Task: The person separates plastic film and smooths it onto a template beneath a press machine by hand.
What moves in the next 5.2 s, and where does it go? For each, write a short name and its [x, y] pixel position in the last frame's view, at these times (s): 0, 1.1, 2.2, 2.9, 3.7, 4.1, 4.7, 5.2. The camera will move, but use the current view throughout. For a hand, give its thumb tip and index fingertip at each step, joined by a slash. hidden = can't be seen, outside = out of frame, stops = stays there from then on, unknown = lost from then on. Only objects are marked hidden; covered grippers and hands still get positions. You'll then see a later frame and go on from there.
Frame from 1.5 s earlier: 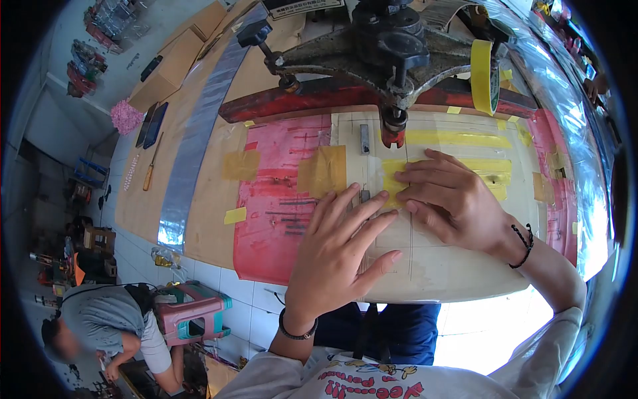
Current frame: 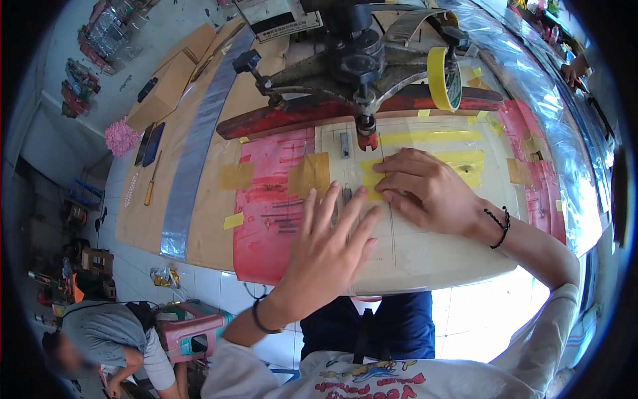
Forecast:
left hand: [370, 242]/[371, 213] [411, 316]/[431, 301] unknown

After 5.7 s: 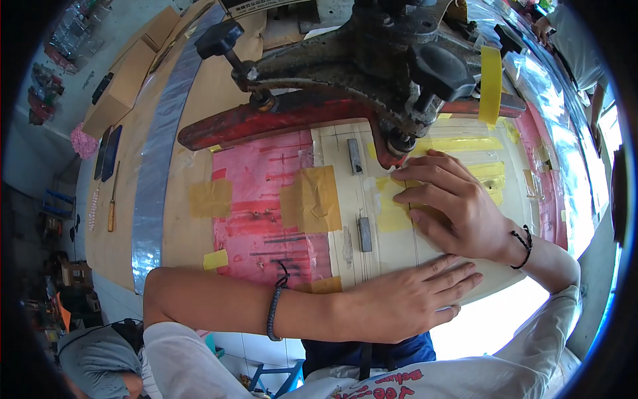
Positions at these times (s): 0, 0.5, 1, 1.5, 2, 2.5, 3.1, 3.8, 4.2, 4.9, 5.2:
left hand: [436, 324]/[455, 301] [436, 323]/[456, 301] [435, 324]/[456, 301] [433, 324]/[456, 300] [434, 323]/[455, 301] [431, 324]/[453, 302] outside unknown
right hand: [418, 213]/[409, 198] [418, 215]/[409, 198] [418, 215]/[409, 198] [419, 215]/[411, 198] [418, 214]/[411, 198] [417, 215]/[410, 200] [416, 225]/[408, 205] [418, 225]/[416, 213] stops

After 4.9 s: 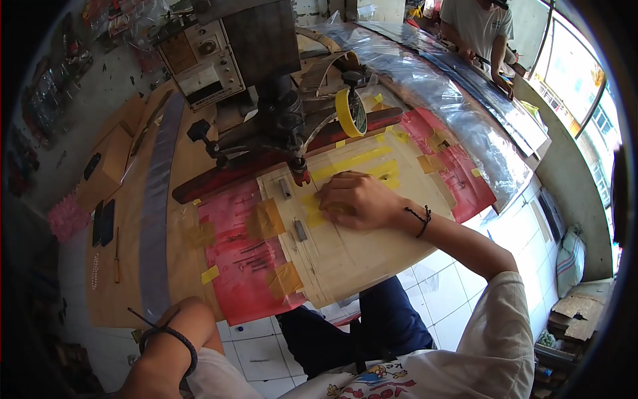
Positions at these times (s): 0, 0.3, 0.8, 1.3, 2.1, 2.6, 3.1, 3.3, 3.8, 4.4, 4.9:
yellow tape roll: [351, 113] [351, 113] [351, 113] [351, 113] [351, 113] [351, 113] [351, 113] [351, 113] [352, 113] [364, 91] [384, 27]

